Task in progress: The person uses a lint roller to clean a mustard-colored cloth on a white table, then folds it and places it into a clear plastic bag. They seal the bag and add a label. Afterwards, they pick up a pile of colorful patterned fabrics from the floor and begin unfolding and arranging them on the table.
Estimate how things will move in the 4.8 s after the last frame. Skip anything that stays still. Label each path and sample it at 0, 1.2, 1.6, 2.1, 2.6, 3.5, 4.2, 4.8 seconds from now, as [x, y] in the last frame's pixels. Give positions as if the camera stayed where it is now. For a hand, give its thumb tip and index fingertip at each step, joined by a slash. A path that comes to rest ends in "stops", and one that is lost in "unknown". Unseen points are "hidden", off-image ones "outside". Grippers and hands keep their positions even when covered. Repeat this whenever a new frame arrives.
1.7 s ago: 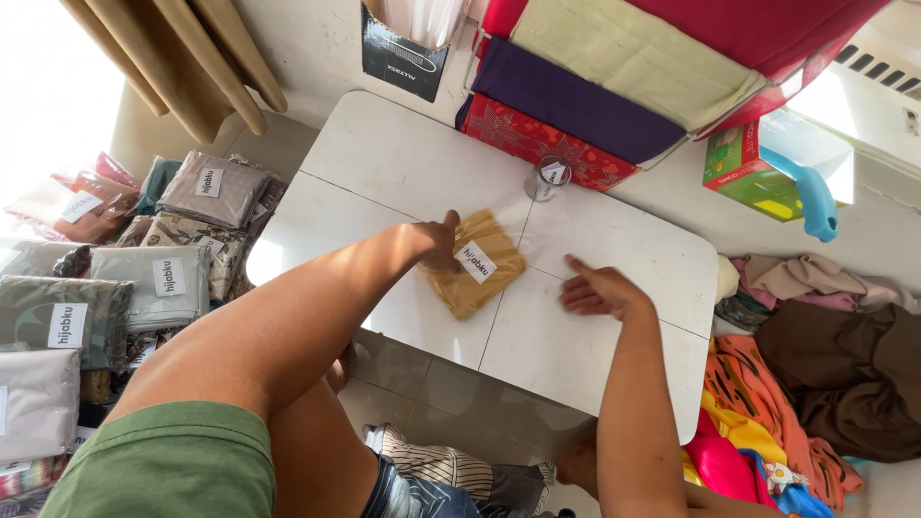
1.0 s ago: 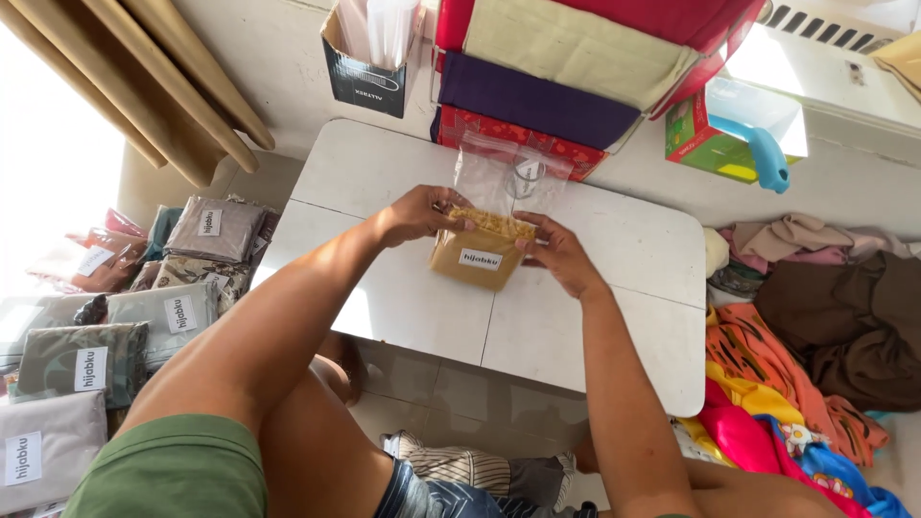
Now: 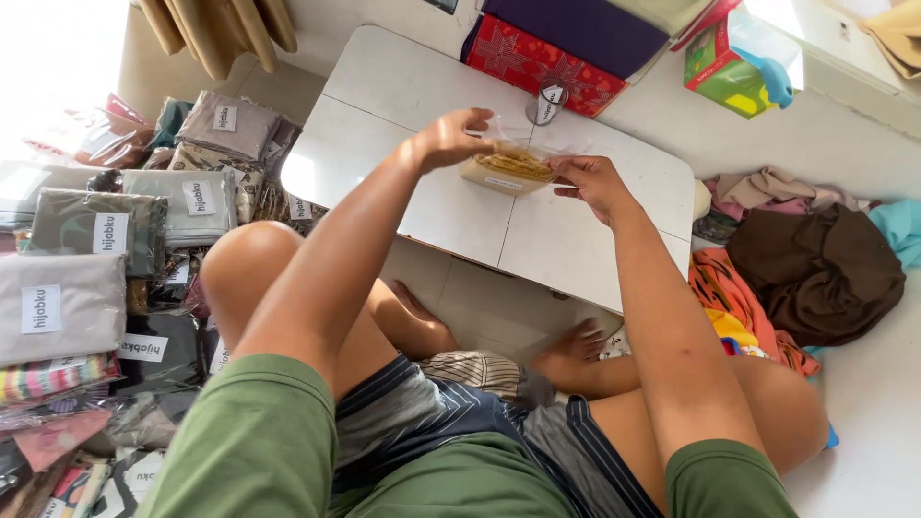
mustard cloth in labeled clear bag: [508, 170] [508, 165] [510, 156] [516, 157] [520, 147] [514, 175] stops
left hand: [492, 150]/[488, 114] [481, 127]/[481, 111] [473, 124]/[458, 97] [494, 177]/[492, 128] [492, 164]/[483, 131] [505, 167]/[477, 159] [515, 179]/[526, 139] [514, 177]/[525, 140]
right hand: [552, 162]/[548, 162] [551, 160]/[558, 137] [553, 151]/[567, 130] [561, 153]/[547, 151] [540, 172]/[550, 151] [533, 171]/[548, 175] [516, 166]/[532, 136] [514, 166]/[531, 137]

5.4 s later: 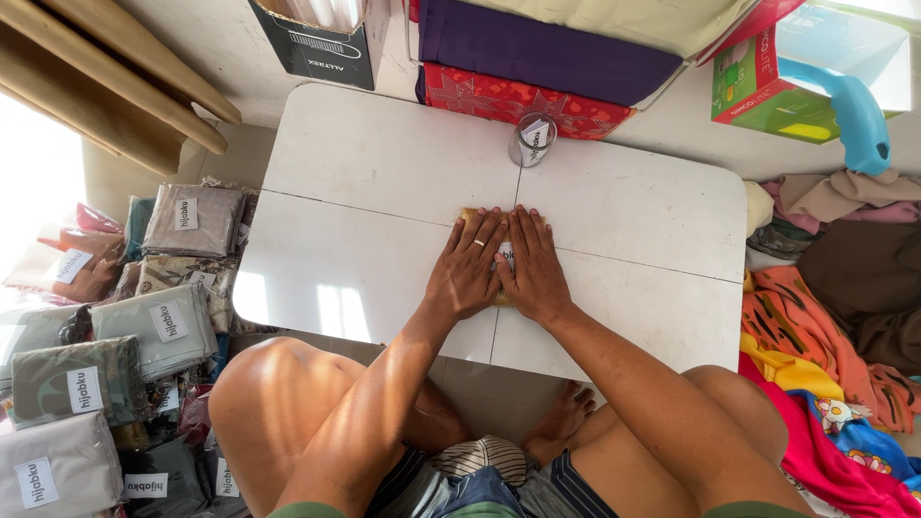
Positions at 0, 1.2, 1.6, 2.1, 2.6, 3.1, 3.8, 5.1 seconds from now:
mustard cloth in labeled clear bag: [499, 256] [498, 259] [497, 258] [498, 267] [491, 272] [487, 286] [515, 273] [204, 466]
left hand: [498, 264]/[504, 220] [492, 287]/[499, 226] [495, 287]/[497, 224] [489, 261]/[452, 221] [473, 233]/[450, 206] [472, 264]/[451, 257] [502, 263]/[482, 242] [200, 469]/[188, 463]
right hand: [498, 256]/[511, 214] [476, 284]/[506, 222] [476, 280]/[503, 221] [520, 257]/[542, 214] [533, 227]/[540, 206] [510, 259]/[540, 256] [544, 256]/[563, 238] [588, 260]/[587, 259]

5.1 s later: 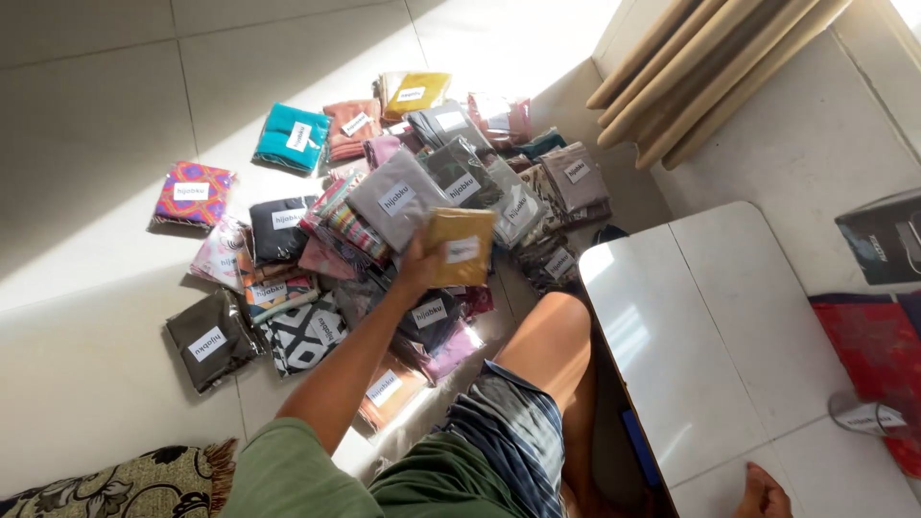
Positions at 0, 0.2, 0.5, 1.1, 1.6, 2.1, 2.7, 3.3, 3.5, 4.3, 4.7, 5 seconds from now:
mustard cloth in labeled clear bag: [459, 248] [395, 173] [381, 155] [357, 181] [307, 184] [350, 163] stops
green camouflage cloth in labeled clear bag: [458, 180] [458, 180] [458, 180] [458, 180] [458, 180] [416, 129] [418, 99] stops
left hand: [449, 244]/[442, 233] [377, 170]/[359, 170] [366, 158]/[348, 162] [427, 248]/[403, 198] [389, 262]/[368, 203] [418, 178]/[444, 140] [536, 262]/[537, 225] [656, 367]/[665, 335] [675, 381]/[686, 351] [671, 417]/[691, 390] [672, 408]/[691, 382] [706, 512]/[777, 470]
right hand: [752, 466]/[746, 464] [740, 456]/[743, 453] [736, 450]/[741, 451] [720, 439]/[723, 450] unknown

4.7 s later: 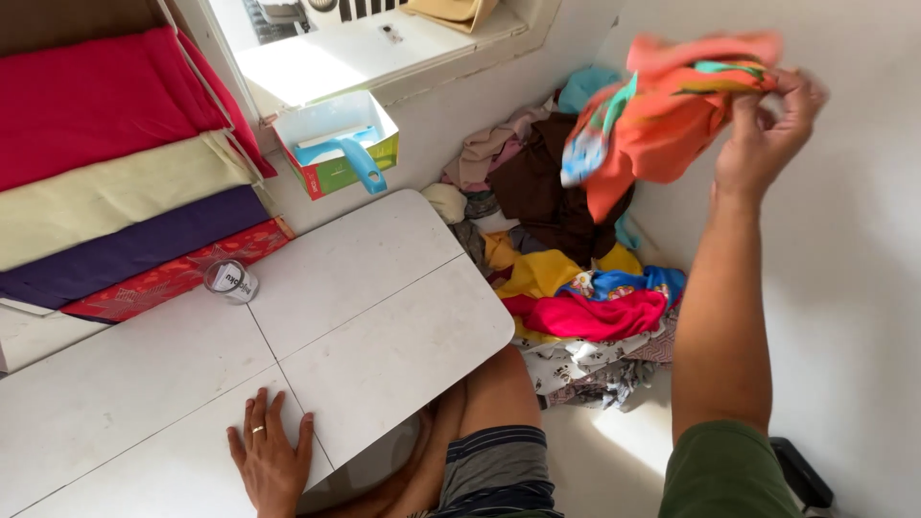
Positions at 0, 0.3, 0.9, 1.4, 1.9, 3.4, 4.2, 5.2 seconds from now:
orange patterned scarf: [669, 115] [524, 195] [269, 473] [157, 517] outside outside outside outside
left hand: [308, 417]/[278, 400] [370, 429]/[313, 368] [104, 465]/[118, 445] outside outside outside/[206, 487] outside outside
right hand: [735, 93]/[748, 88] [520, 318]/[555, 307] [403, 367]/[438, 374] [561, 178]/[554, 192] [309, 428]/[290, 390] [263, 499]/[267, 479] outside [360, 449]/[363, 425]

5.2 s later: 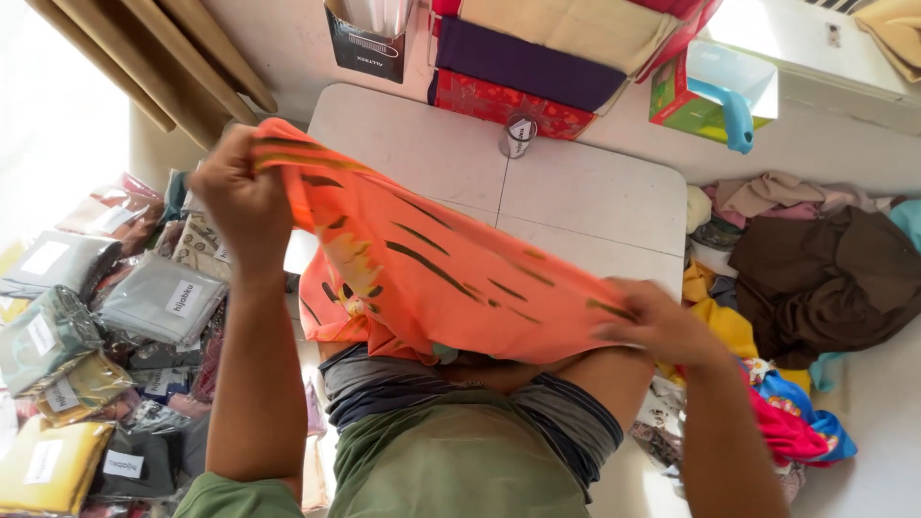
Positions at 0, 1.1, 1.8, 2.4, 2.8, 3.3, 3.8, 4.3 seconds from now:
orange patterned scarf: [439, 273] [492, 290] [461, 280] [459, 288] [458, 285] [453, 297] [406, 290] [541, 304]
left hand: [272, 133]/[288, 160] [229, 244]/[237, 234] [464, 284]/[470, 292] [498, 331]/[496, 306] [514, 342]/[507, 324] [444, 349]/[450, 346] [224, 254]/[238, 231] [366, 219]/[366, 196]
right hand: [588, 331]/[600, 319] [821, 343]/[831, 339] [558, 316]/[560, 280] [516, 302]/[527, 265] [506, 300]/[523, 264] [480, 325]/[470, 317] [550, 288]/[575, 282] [903, 281]/[905, 300]

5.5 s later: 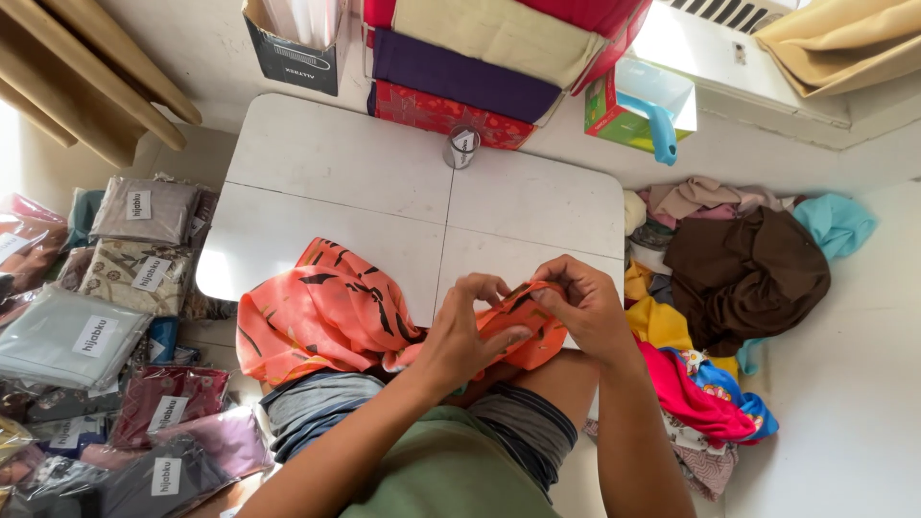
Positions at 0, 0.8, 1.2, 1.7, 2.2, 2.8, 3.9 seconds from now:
orange patterned scarf: [389, 324] [396, 318] [398, 328] [413, 318] [422, 318] [420, 320] [414, 324]
left hand: [527, 331]/[494, 290] [495, 311]/[493, 309] [515, 341]/[491, 334] [515, 327]/[514, 313] [524, 330]/[533, 310] [539, 341]/[528, 325] [490, 328]/[477, 328]
right hand: [535, 295]/[533, 286] [617, 288]/[625, 283] [685, 253]/[692, 248] [780, 265]/[800, 259] [777, 286]/[790, 277] [739, 287]/[749, 289] [759, 260]/[762, 253]

